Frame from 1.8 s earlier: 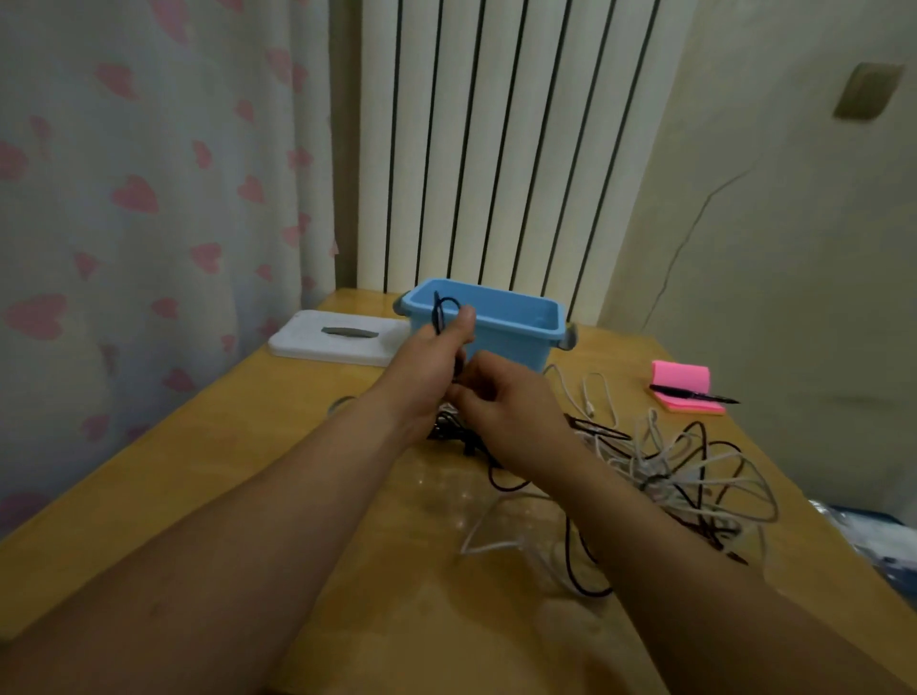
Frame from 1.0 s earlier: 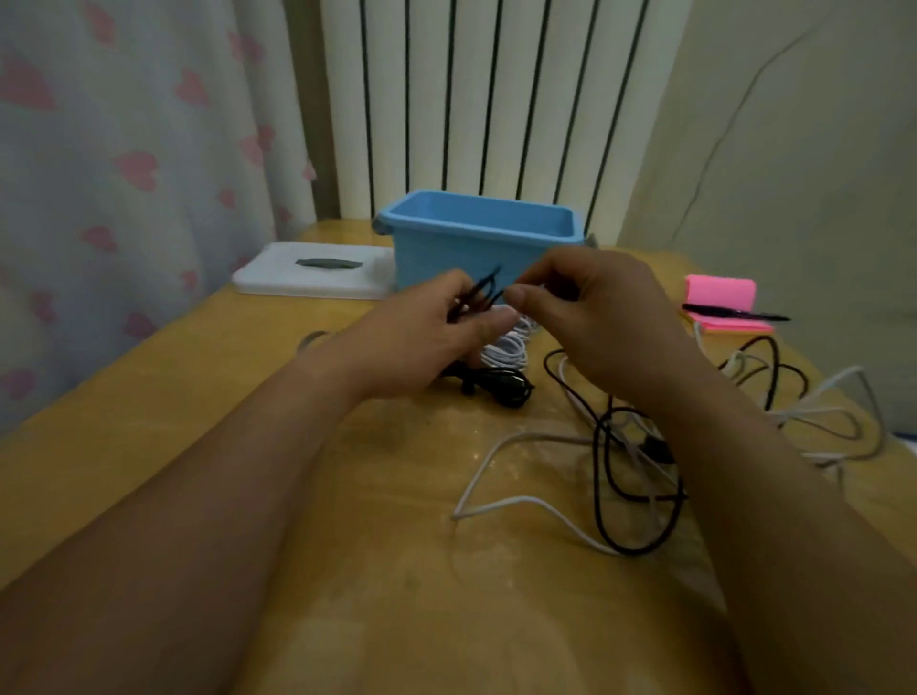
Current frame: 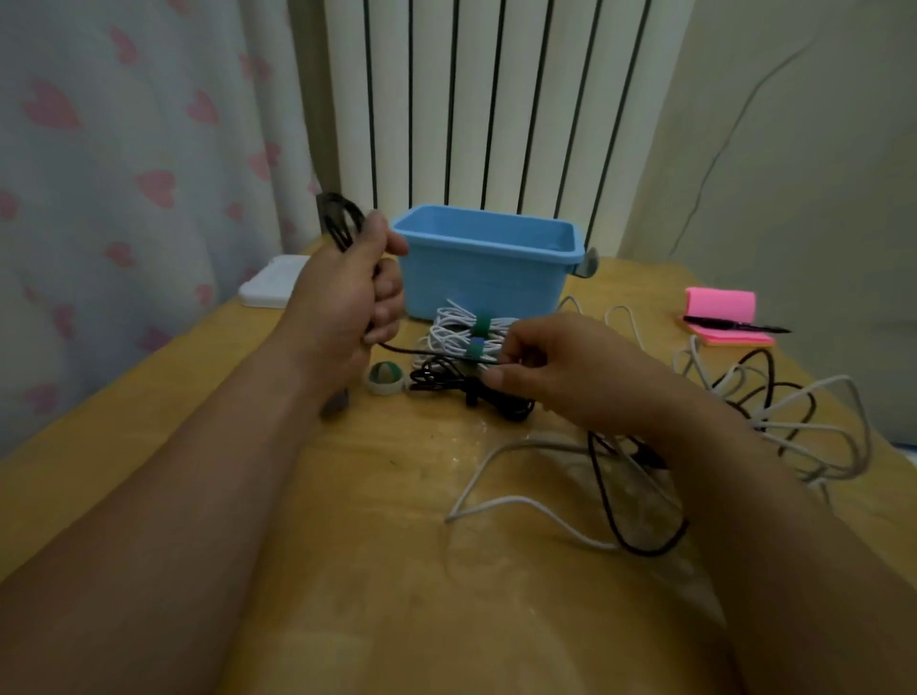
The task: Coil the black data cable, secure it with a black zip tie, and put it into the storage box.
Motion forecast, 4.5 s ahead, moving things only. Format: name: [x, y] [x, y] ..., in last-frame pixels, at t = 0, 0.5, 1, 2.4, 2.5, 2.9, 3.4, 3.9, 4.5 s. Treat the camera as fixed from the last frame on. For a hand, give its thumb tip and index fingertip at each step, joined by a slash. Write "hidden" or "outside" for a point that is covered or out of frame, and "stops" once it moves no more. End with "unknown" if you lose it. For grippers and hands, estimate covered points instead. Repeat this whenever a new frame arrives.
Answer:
black data cable: [348, 246] [443, 277] [432, 281] [377, 265] [344, 247] [484, 314] [476, 307] [508, 325] [271, 266]
left hand: [379, 217]/[403, 252] [472, 274]/[469, 323] [451, 248]/[489, 287] [385, 214]/[419, 246] [373, 202]/[398, 240] [524, 324]/[517, 352] [518, 313]/[530, 311] [527, 363]/[530, 337] [297, 256]/[301, 289]
right hand: [484, 372]/[504, 377] [534, 313]/[533, 319] [469, 339]/[485, 351] [491, 350]/[491, 338] [506, 344]/[502, 337] [529, 300]/[531, 294] [514, 306]/[507, 301] [499, 283]/[527, 302] [428, 308]/[431, 315]

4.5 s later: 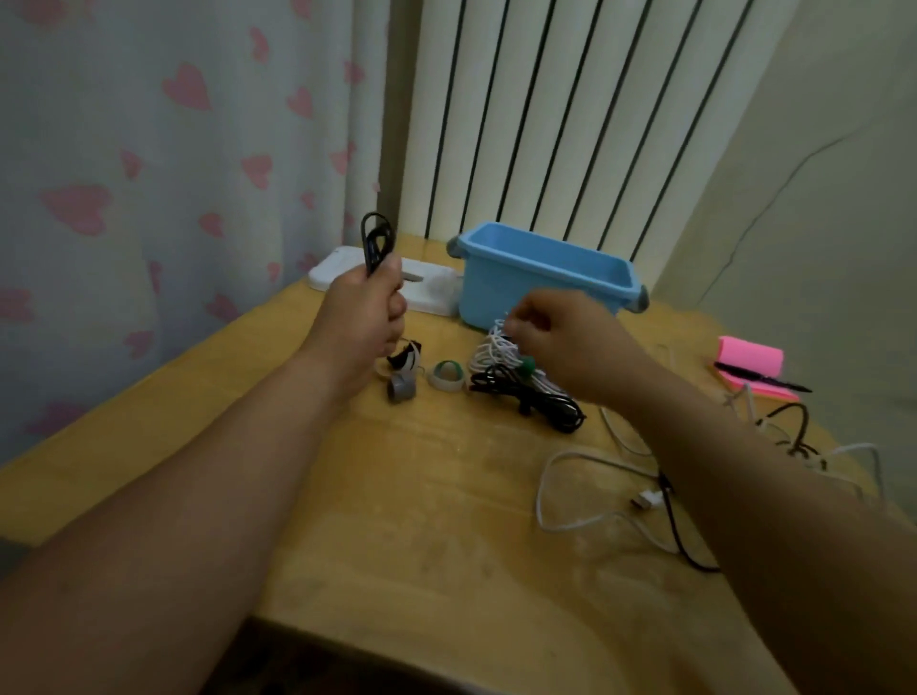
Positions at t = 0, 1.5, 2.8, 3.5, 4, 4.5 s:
black data cable: [377, 261] [388, 299] [382, 275] [400, 283] [537, 281] [535, 301]
black cable tie: [407, 355] [411, 360] [517, 304] [547, 330] [576, 317] [587, 345]
gray cable tie: [388, 363] [386, 373] [429, 286] [419, 360] stops
left hand: [398, 256]/[399, 286] [393, 318]/[394, 341] [398, 283]/[405, 307] [423, 288]/[414, 300] [560, 294]/[554, 313] [550, 315]/[551, 333]
right hand: [508, 320]/[507, 326] [425, 334]/[409, 332] [516, 312]/[536, 326] [545, 341]/[559, 361] [588, 313]/[583, 325] [649, 289]/[621, 297]

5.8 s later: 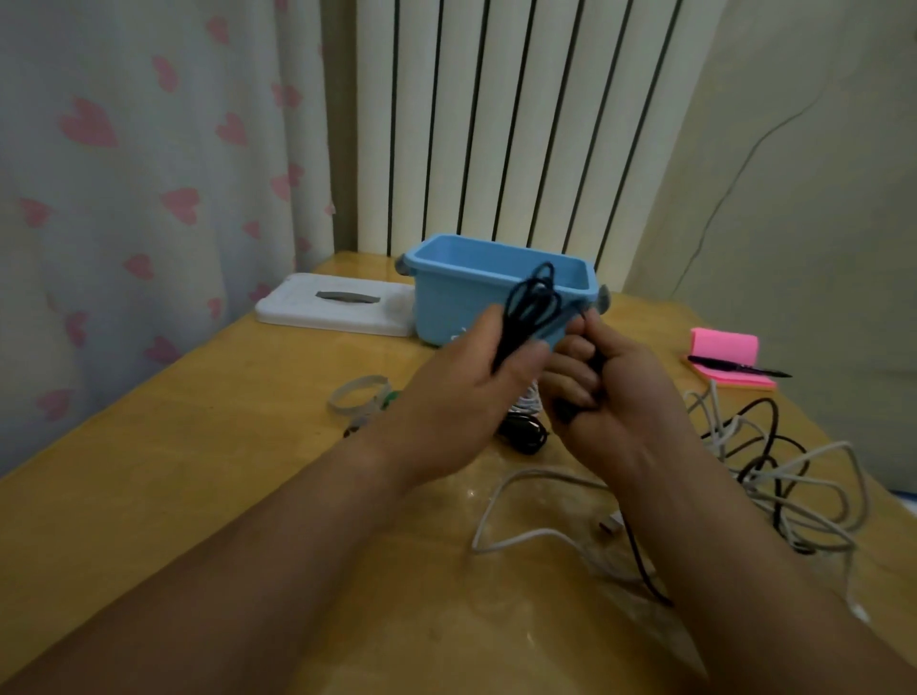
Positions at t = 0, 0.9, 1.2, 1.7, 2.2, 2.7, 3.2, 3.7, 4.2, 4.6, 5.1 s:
black data cable: [519, 324] [475, 307] [502, 322] [496, 319] [492, 324] [501, 330] [529, 329] [509, 319] [505, 315] [506, 328] [529, 321]
black cable tie: [570, 398] [509, 378] [479, 340] [488, 344] [486, 327] [496, 327] [525, 323] [504, 320] [497, 322] [504, 325] [519, 323]
left hand: [539, 340]/[542, 336] [499, 322]/[498, 342] [501, 364]/[527, 349] [482, 318]/[504, 340] [471, 301]/[518, 302] [487, 298]/[530, 304] [525, 369]/[523, 328] [497, 325]/[500, 346] [480, 306]/[491, 343] [496, 310]/[508, 368] [514, 334]/[509, 336]
right hand: [578, 312]/[567, 323] [512, 335]/[509, 363] [504, 334]/[502, 358] [504, 340]/[505, 349] [496, 337]/[482, 320] [510, 346]/[500, 338] [527, 325]/[532, 356] [522, 328]/[510, 346] [511, 338]/[504, 346] [519, 342]/[496, 337] [528, 332]/[517, 352]

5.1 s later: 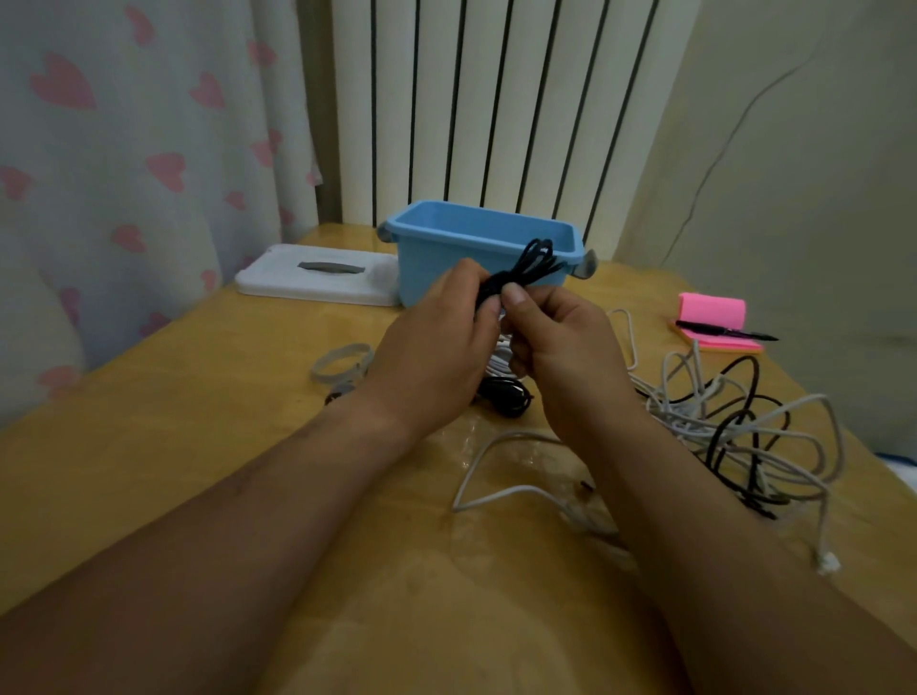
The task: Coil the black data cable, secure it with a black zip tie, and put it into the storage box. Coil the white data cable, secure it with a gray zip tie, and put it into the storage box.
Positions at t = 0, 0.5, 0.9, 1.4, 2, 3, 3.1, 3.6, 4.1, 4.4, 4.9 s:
black data cable: [509, 279] [505, 279] [499, 287] [520, 314] [495, 387] [777, 529] stops
white data cable: [510, 490] [510, 490] [510, 490] [510, 490] [510, 490] [510, 490] [510, 490] [510, 490] [510, 490] [598, 502] outside
black cable with wide plug: [731, 437] [731, 437] [731, 437] [731, 437] [731, 437] [731, 437] [731, 437] [722, 462] [768, 364] [839, 400] [788, 409]
left hand: [495, 295]/[491, 298] [479, 284]/[494, 307] [484, 290]/[514, 350] [496, 273]/[511, 326] [483, 356]/[487, 346] [587, 339]/[575, 356] [630, 416]/[604, 418] [666, 394]/[665, 423] [859, 133]/[869, 226] [695, 516]/[618, 503] outside
right hand: [510, 293]/[500, 314] [502, 291]/[504, 308] [500, 284]/[494, 309] [510, 277]/[495, 288] [512, 325]/[513, 322] [806, 83]/[747, 114] [896, 177]/[840, 206] [756, 444]/[835, 493] [712, 386]/[719, 350] [852, 350]/[871, 379] [747, 490]/[749, 457]

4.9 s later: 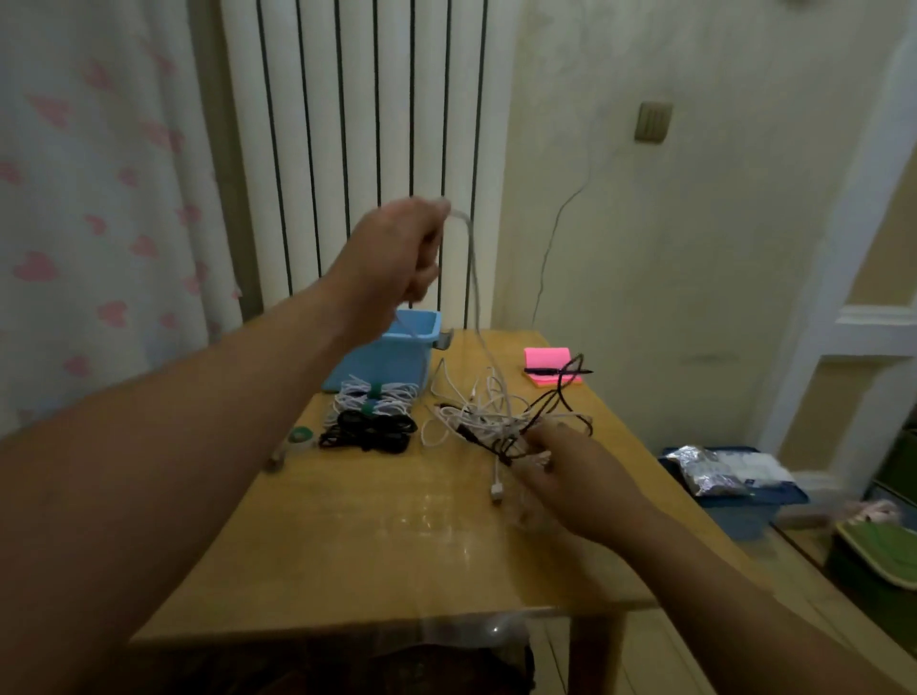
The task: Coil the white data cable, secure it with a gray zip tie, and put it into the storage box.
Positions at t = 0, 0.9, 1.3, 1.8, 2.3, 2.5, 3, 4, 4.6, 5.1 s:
white data cable: [467, 229] [512, 130] [595, 142] outside [539, 168] [480, 207] [449, 198] [489, 397] [541, 328] [521, 303]
black cable with wide plug: [533, 413] [534, 435] stops
left hand: [441, 211]/[429, 240] [394, 139]/[433, 160] [485, 334]/[492, 338] [463, 20]/[475, 52] [437, 124]/[465, 98] [414, 134]/[430, 117] [430, 199]/[407, 231] [401, 321]/[411, 345] [489, 385]/[459, 383] [457, 421]/[426, 415]
right hand: [512, 461]/[517, 444] [537, 156]/[524, 182] [609, 89]/[587, 115] outside [585, 210]/[579, 232] [600, 372]/[595, 376] [474, 198]/[459, 220] [534, 318]/[522, 333] [587, 306]/[566, 326] [576, 279]/[553, 299]

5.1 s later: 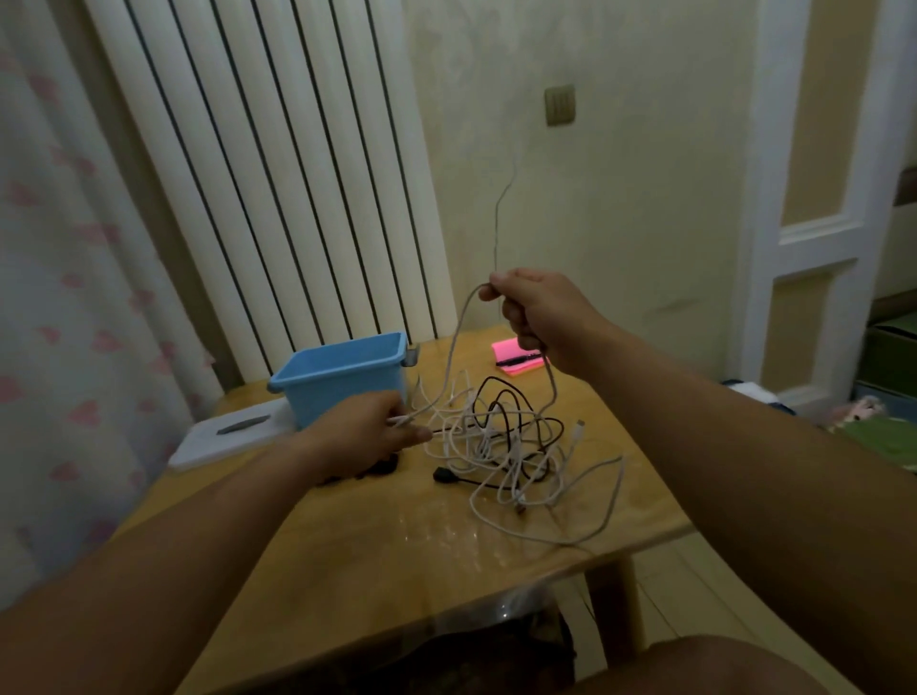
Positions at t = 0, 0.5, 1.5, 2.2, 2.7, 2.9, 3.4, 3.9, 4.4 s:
white data cable: [466, 308] [349, 380] [359, 414] [319, 400] [313, 407] [274, 402] [337, 401] [354, 419] [335, 405]
left hand: [430, 430]/[402, 433] [340, 350]/[376, 390] [381, 419]/[374, 445] [310, 376]/[319, 417] [278, 370]/[307, 392] [249, 366]/[274, 377] [359, 394]/[357, 407] [376, 418]/[374, 425] [354, 379]/[374, 400]
right hand: [500, 278]/[485, 301] [370, 393]/[368, 387] [372, 400]/[375, 385] [386, 390]/[382, 412] [341, 419]/[350, 439] [332, 443]/[328, 445] [365, 408]/[370, 425] [366, 376]/[370, 408] [358, 403]/[359, 402]

